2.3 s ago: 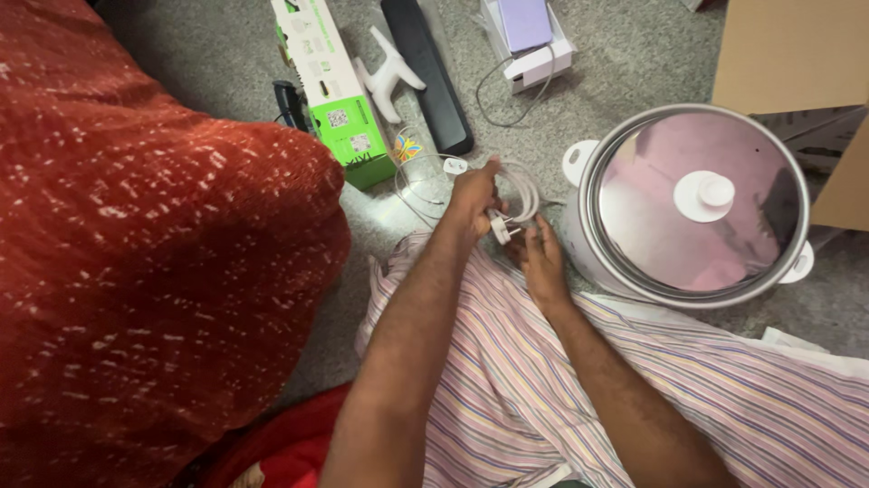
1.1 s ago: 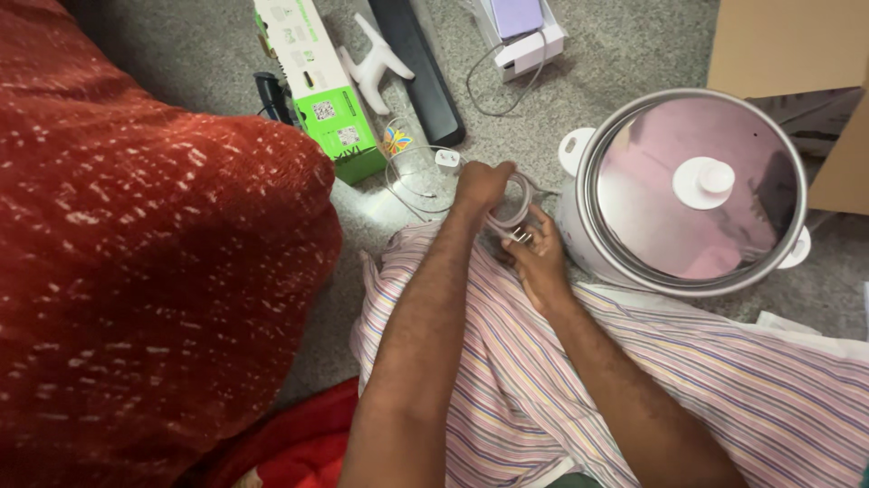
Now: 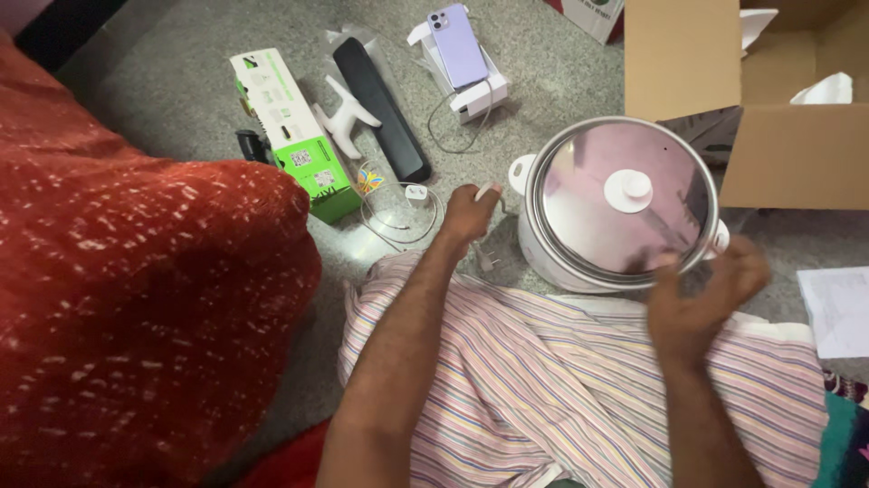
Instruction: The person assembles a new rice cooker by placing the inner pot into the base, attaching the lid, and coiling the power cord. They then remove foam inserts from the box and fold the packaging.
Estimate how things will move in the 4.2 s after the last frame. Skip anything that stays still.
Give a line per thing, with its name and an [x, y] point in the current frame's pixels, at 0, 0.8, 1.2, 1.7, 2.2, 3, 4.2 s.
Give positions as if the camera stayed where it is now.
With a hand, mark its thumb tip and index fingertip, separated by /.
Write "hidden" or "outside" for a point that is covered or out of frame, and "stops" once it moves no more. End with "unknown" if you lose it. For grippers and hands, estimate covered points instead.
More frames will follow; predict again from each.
white rice cooker with steel lid: [618, 206] [629, 205] [630, 214] [646, 217] [619, 217] [599, 194] [546, 129]
coiled white power cord: [489, 224] [587, 183] stops
left hand: [499, 187]/[491, 207] [532, 154]/[512, 174] [537, 167]/[517, 172] [582, 248]/[555, 212] [538, 180]/[514, 184] [514, 153]/[498, 167] [474, 149]/[462, 166]
right hand: [668, 257]/[707, 242] [710, 220]/[696, 224] [686, 257]/[690, 240] [687, 287]/[697, 243] [681, 261]/[687, 242] [655, 248]/[703, 205] [633, 126]/[626, 105]

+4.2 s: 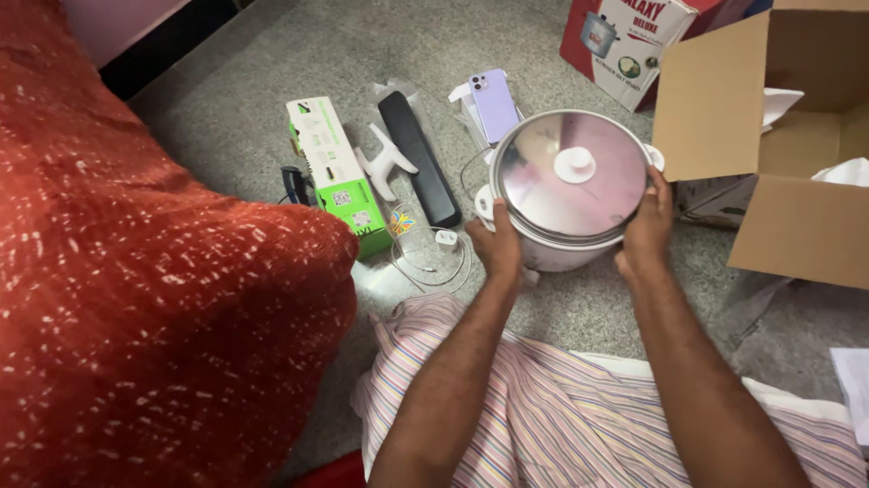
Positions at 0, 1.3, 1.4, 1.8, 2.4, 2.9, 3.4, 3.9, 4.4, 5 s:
white rice cooker with steel lid: [569, 190] [579, 150] stops
coiled white power cord: [527, 278] [509, 255] [517, 251] [507, 251] [484, 260] stops
Panasonic cardboard box: [787, 156] [787, 156] [787, 156] [787, 156] [793, 149] [771, 148] [759, 191] [781, 265] [750, 324] [759, 325]
white foam corner insert: [779, 106] [779, 106] [779, 106] [779, 106] [779, 106] [779, 106] [779, 106] [779, 106] [779, 106] [629, 283]
left hand: [499, 202]/[486, 215] [541, 256]/[507, 233] [534, 248]/[505, 234] [575, 282]/[541, 252] [792, 236]/[792, 158] [775, 217]/[744, 183] [785, 267]/[739, 247] [735, 377]/[702, 356] [629, 438]/[629, 415] [628, 441]/[608, 421]
right hand: [654, 192]/[647, 171] [622, 257]/[624, 237] [645, 270]/[646, 251] [851, 260]/outside [783, 247]/outside outside outside outside outside [689, 301]/[688, 277]

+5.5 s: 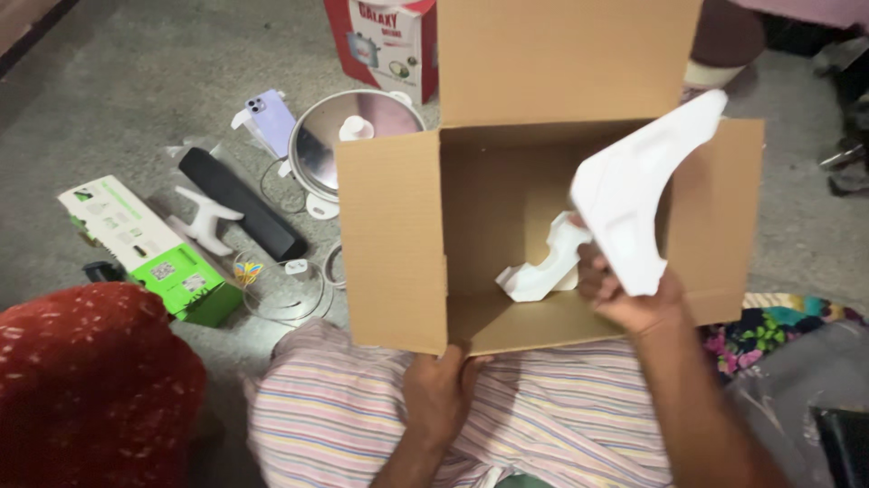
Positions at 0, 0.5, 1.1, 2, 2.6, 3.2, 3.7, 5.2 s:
Panasonic cardboard box: [557, 230] [571, 229] [571, 234] [576, 226] [569, 226] [569, 228] [571, 230] [488, 240]
white foam corner insert: [631, 183] [625, 229] [620, 235] [505, 318] [498, 326] [497, 324] [510, 293] [657, 253]
left hand: [487, 358]/[466, 351] [500, 356]/[482, 345] [499, 354]/[481, 342] [496, 381]/[474, 351] [496, 375]/[469, 357] [500, 374]/[470, 360] [509, 375]/[473, 356] [470, 392]/[446, 376]
right hand: [627, 236]/[578, 227] [634, 261]/[599, 266] [633, 265]/[603, 275] [525, 305]/[514, 315] [518, 308]/[505, 318] [517, 307]/[505, 316] [554, 279]/[539, 275] [740, 250]/[741, 243]

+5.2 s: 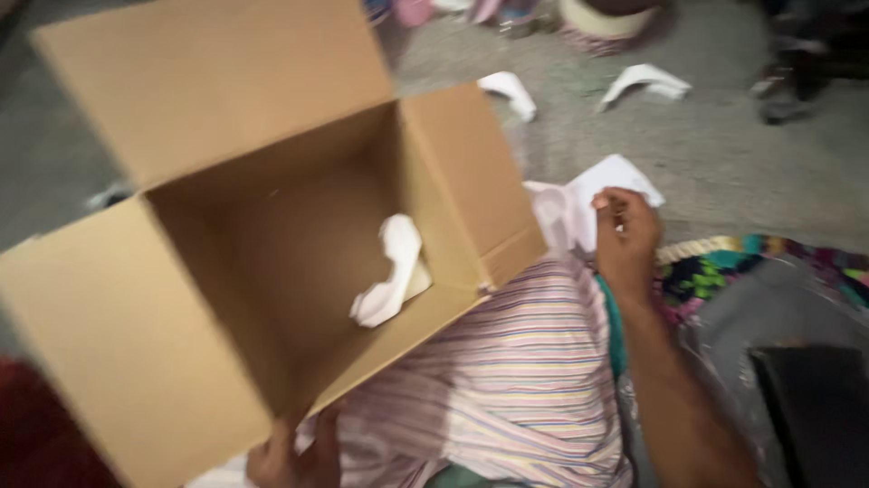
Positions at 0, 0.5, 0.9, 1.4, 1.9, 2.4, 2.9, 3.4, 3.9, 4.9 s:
Panasonic cardboard box: [312, 251] [360, 269] [362, 272] [340, 289] stops
white foam corner insert: [392, 275] [383, 310] [378, 307] [382, 304] [393, 315] [388, 319] [386, 323] [330, 345] [331, 371] [315, 387]
left hand: [341, 400]/[309, 391] [348, 416]/[322, 417] [354, 421]/[329, 412] [351, 423]/[308, 381] [401, 485]/[348, 432] [331, 430]/[279, 386] [311, 428]/[223, 403] [348, 363]/[323, 322] [315, 359]/[319, 335] [235, 405]/[311, 326]
right hand: [592, 206]/[594, 198] [415, 300]/[407, 297] [406, 299]/[407, 294] [427, 283]/[398, 282] [427, 291]/[394, 295] [423, 293]/[391, 298] [420, 304]/[394, 303] [389, 350]/[384, 338] [378, 398]/[418, 290] [381, 405]/[374, 419]

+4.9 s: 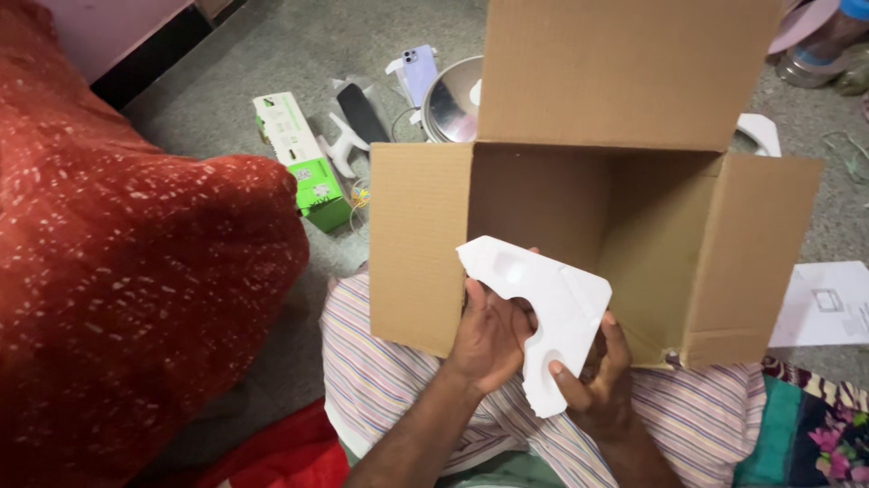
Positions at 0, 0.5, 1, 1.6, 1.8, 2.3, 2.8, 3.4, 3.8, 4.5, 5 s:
Panasonic cardboard box: [591, 244] [597, 232] [537, 229] [547, 238] [563, 235] [586, 243] [571, 244] [548, 237] [540, 240] [514, 251] [529, 236]
white foam corner insert: [550, 305] [867, 299] [799, 290] [820, 245] [807, 246] stops
left hand: [463, 282]/[535, 256] [611, 379]/[598, 321] [549, 366]/[562, 342] [559, 369]/[569, 352] [572, 368]/[578, 357] [575, 397]/[591, 381] [599, 422]/[589, 344] [561, 397]/[533, 321] [388, 308]/[384, 277] [441, 336]/[478, 312] [452, 338]/[478, 294]
right hand: [551, 357]/[558, 363] [780, 346]/outside [762, 291]/[785, 293] [789, 278]/[852, 284] [775, 286]/[812, 280] [849, 376]/[841, 314] [629, 393]/[653, 306] [594, 369]/[597, 291] [598, 336]/[608, 268] [552, 358]/[550, 282] [618, 148]/[651, 96]

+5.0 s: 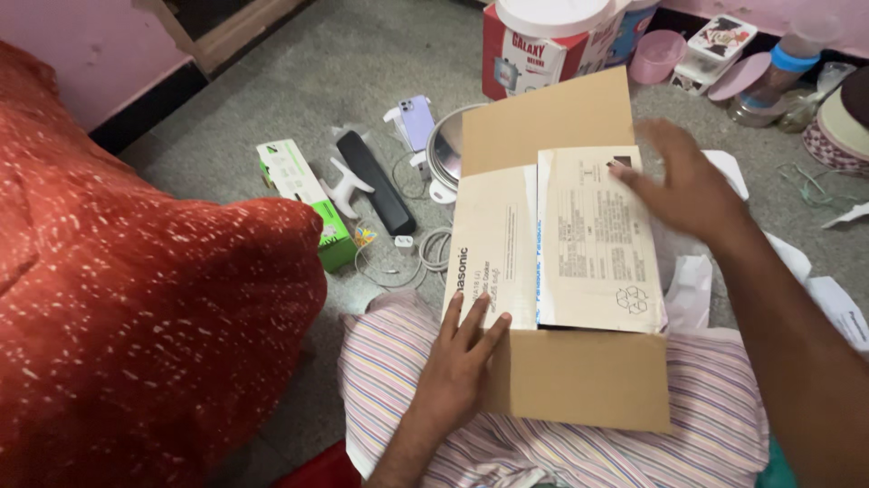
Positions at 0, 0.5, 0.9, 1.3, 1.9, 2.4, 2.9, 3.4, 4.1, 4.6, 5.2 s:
Panasonic cardboard box: [554, 258] [551, 252] [546, 252] [549, 253] [551, 237] [553, 240] [558, 245] [560, 244] [559, 252] [555, 247] [620, 246]
left hand: [482, 360]/[506, 315] [477, 360]/[493, 312] [473, 344]/[436, 300] [487, 320]/[454, 269] [421, 303]/[444, 305] [433, 320]/[451, 306] [468, 326]/[462, 314] [466, 300]/[447, 292] [508, 334]/[491, 283] [459, 270]/[437, 251] [530, 334]/[483, 239]
right hand: [618, 181]/[639, 139] [621, 145]/[617, 123] [596, 157]/[631, 90] [567, 333]/[534, 257] [744, 238]/[757, 204] [606, 139]/[638, 87] [622, 185]/[610, 170] [710, 201]/[724, 152] [610, 329]/[624, 272] [586, 319]/[603, 298] [686, 342]/[756, 315]

